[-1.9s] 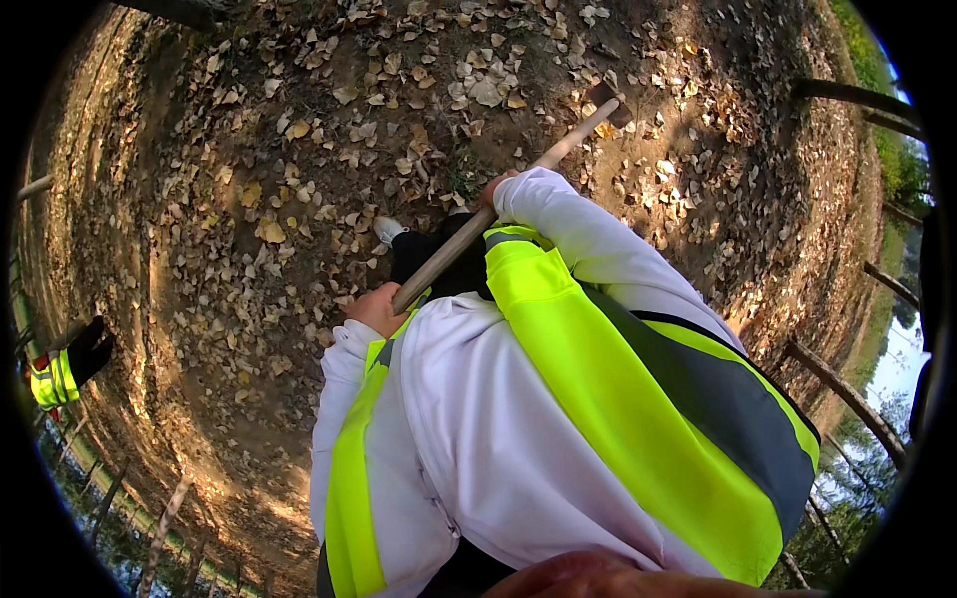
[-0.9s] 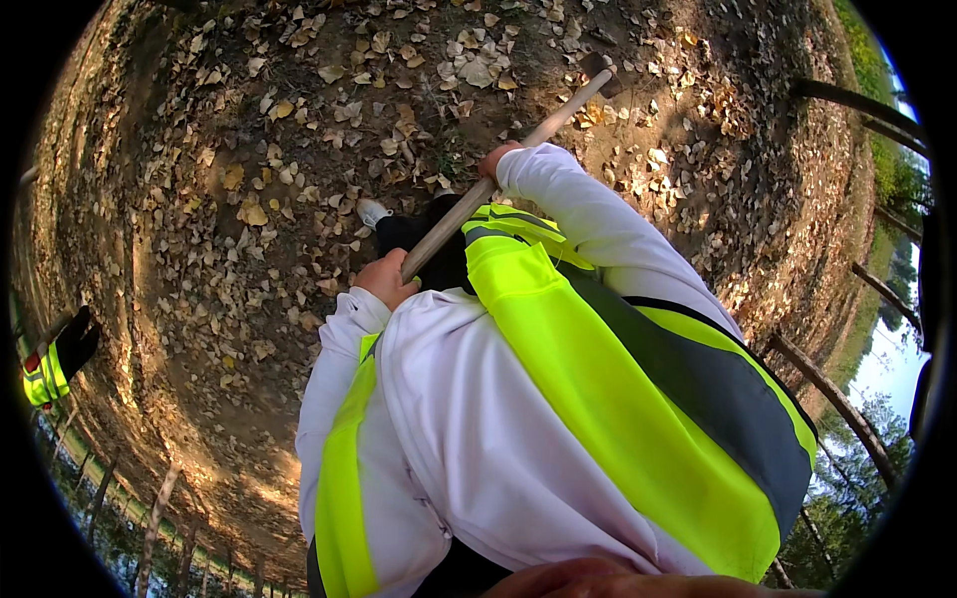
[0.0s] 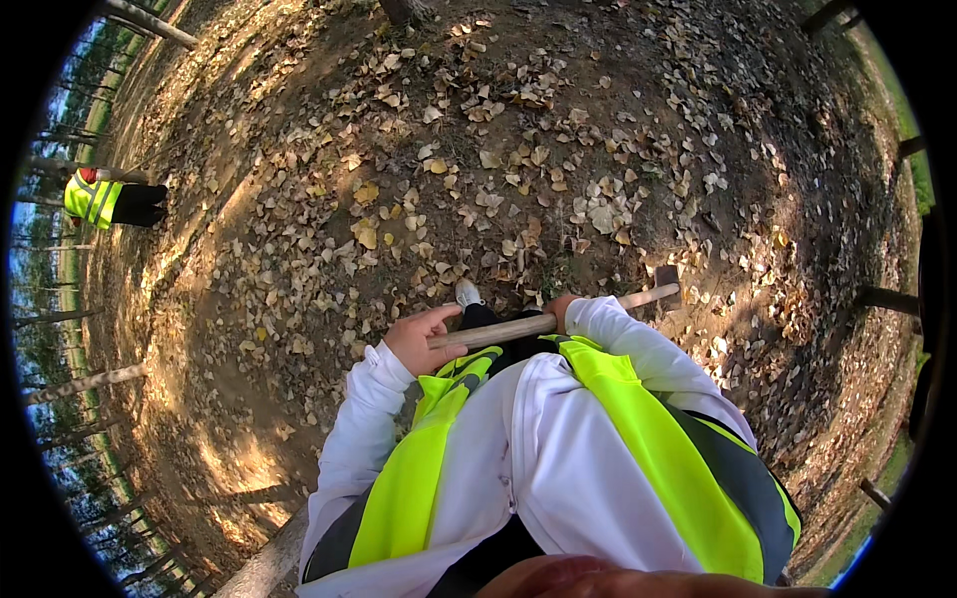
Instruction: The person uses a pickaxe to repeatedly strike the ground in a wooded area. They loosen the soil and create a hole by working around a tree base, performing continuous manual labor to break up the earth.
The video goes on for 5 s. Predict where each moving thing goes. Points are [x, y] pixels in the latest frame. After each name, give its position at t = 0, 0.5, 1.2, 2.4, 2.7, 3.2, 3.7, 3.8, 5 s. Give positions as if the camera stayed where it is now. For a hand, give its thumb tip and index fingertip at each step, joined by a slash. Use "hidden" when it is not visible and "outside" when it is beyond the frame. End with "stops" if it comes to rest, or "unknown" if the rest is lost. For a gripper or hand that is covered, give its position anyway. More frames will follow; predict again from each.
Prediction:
wooden-handled pickaxe: [538, 324] [535, 297] [545, 310] [559, 204] [574, 187] [637, 157] [644, 148] [653, 150] [621, 146]
left hand: [451, 349]/[440, 303] [404, 290]/[381, 237] [492, 320]/[493, 281] [506, 155]/[507, 135] [531, 114]/[537, 97] [619, 60]/[629, 44] [579, 64]/[584, 47] [585, 77]/[590, 60] [530, 120]/[524, 107]
right hand: [555, 336]/[547, 322] [549, 316]/[539, 295] [558, 315]/[548, 299] [561, 247]/[564, 229] [573, 237]/[572, 222] [611, 209]/[601, 195] [629, 184]/[617, 176] [642, 189]/[630, 179] [619, 176]/[606, 170]

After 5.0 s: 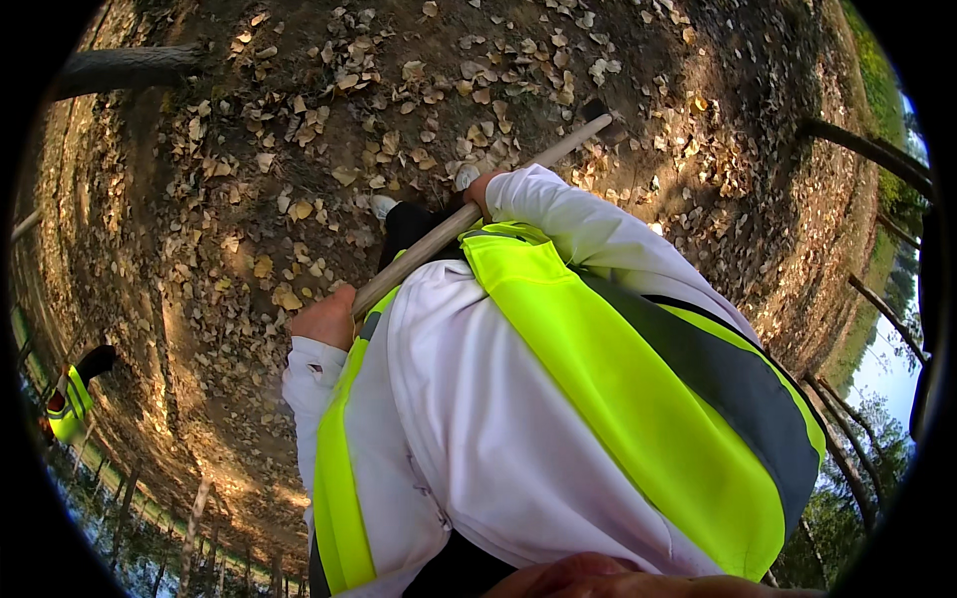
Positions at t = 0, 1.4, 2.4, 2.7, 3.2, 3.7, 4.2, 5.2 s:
wooden-handled pickaxe: [465, 218] [391, 239] [406, 221] [455, 198] [374, 246] [442, 207] [390, 250] [428, 220]
left hand: [356, 318]/[341, 309] [277, 348]/[267, 332] [309, 329]/[298, 319] [356, 303]/[345, 290] [291, 366]/[280, 354] [352, 320]/[341, 302] [316, 369]/[301, 356] [343, 327]/[332, 311]
right hand: [479, 223]/[462, 210] [415, 244]/[397, 234] [437, 226]/[420, 213] [483, 198]/[465, 190] [408, 243]/[392, 235] [469, 202]/[455, 196] [422, 240]/[407, 235] [453, 220]/[438, 209]

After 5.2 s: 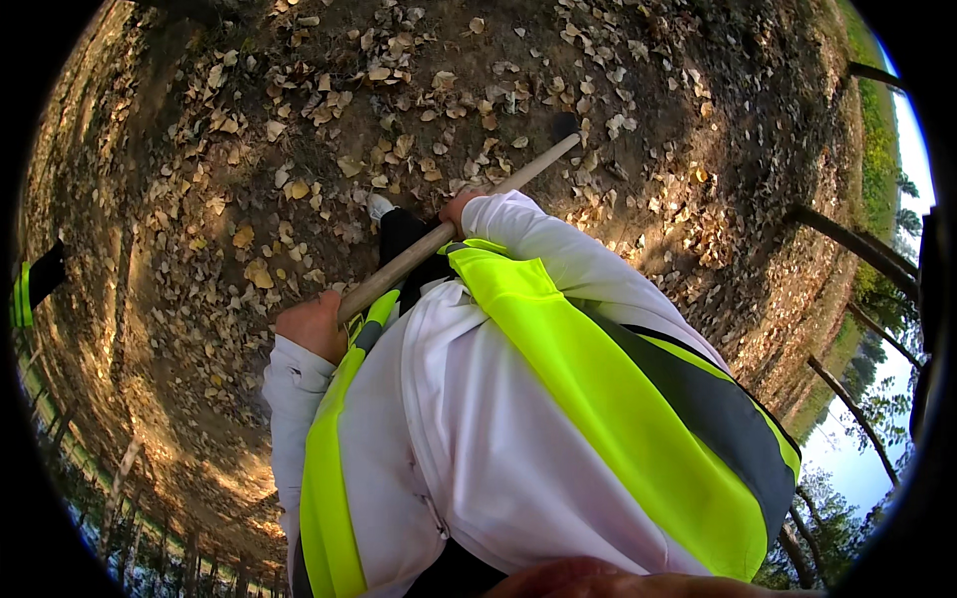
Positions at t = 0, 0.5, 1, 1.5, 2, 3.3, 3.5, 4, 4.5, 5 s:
wooden-handled pickaxe: [441, 235] [418, 250] [406, 247] [316, 271] [300, 239] [354, 217] [370, 205] [308, 230] [415, 203] [355, 230]
left hand: [339, 325]/[331, 306] [309, 345]/[298, 324] [297, 343]/[281, 328] [231, 399]/[217, 383] [184, 372]/[173, 360] [230, 309]/[220, 295] [249, 302]/[240, 287] [187, 327]/[182, 317] [291, 283]/[283, 269] [229, 321]/[223, 304]
right hand: [460, 239]/[446, 225] [439, 254]/[425, 243] [430, 255]/[418, 242] [346, 271]/[332, 258] [331, 249]/[322, 228] [392, 227]/[379, 210] [405, 215]/[390, 198] [341, 241]/[328, 221] [449, 210]/[438, 195] [384, 236]/[371, 219]

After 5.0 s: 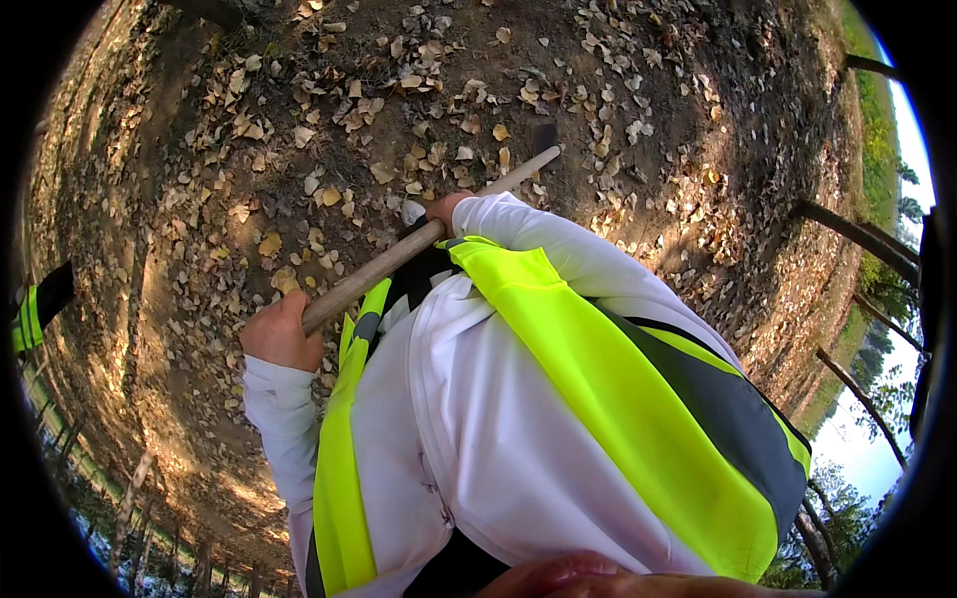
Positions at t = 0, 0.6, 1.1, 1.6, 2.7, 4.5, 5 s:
wooden-handled pickaxe: [428, 233] [447, 220] [445, 216] [438, 221] [450, 154] [438, 201] [501, 135]
left hand: [307, 327]/[302, 309] [341, 300]/[339, 282] [358, 293]/[341, 272] [347, 287]/[341, 274] [346, 184]/[341, 148] [341, 274]/[331, 242] [387, 144]/[402, 81]
right hand: [444, 241]/[428, 223] [472, 221]/[458, 195] [468, 214]/[460, 190] [468, 213]/[453, 194] [470, 156]/[460, 152] [453, 209]/[437, 187] [487, 166]/[473, 145]

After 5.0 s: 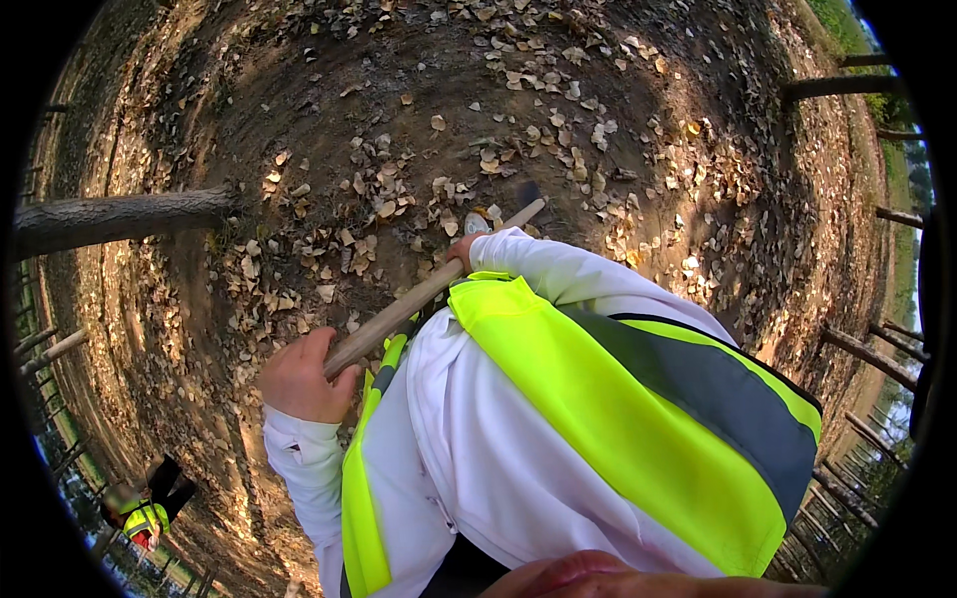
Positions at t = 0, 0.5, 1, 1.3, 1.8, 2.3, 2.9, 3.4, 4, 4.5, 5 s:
wooden-handled pickaxe: [447, 274] [440, 247] [451, 231] [439, 157] [356, 201] [364, 155] [386, 91] [388, 132] [434, 94] [377, 138] [438, 85]
left hand: [350, 372]/[332, 336] [316, 323]/[301, 303] [366, 327]/[354, 321] [387, 237]/[374, 221] [277, 258]/[270, 252] [259, 207]/[258, 203] [292, 162]/[286, 160] [284, 195]/[279, 181] [330, 150]/[329, 146] [268, 199]/[267, 185] [355, 153]/[350, 150]
right hand: [465, 279]/[448, 265] [449, 260]/[435, 258] [476, 228]/[464, 226] [463, 159]/[449, 150] [380, 217]/[367, 209] [397, 173]/[386, 167] unknown

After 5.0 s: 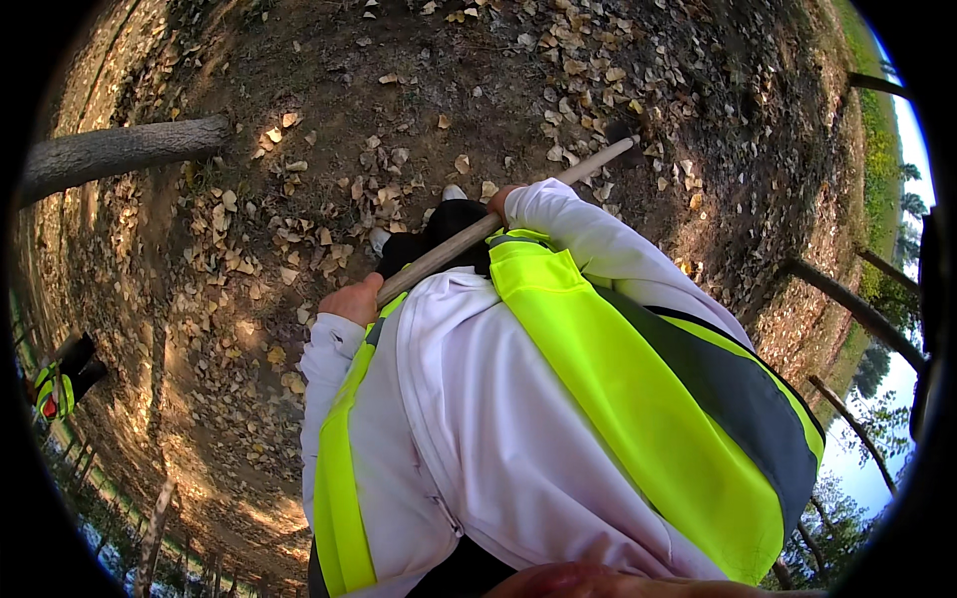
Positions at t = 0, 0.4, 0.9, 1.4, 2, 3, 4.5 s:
wooden-handled pickaxe: [484, 226] [411, 258] [490, 216] [429, 246] [474, 227] [491, 214] [453, 246]
left hand: [375, 302]/[371, 292] [295, 356]/[291, 337] [385, 289]/[380, 277] [324, 345]/[321, 326] [375, 303]/[368, 292] [398, 290]/[384, 271] [353, 300]/[345, 296]
right hand: [507, 230]/[490, 221] [428, 260]/[412, 255] [513, 220]/[498, 210] [441, 243]/[429, 243] [492, 229]/[478, 224] [513, 224]/[498, 213] [462, 252]/[449, 245]

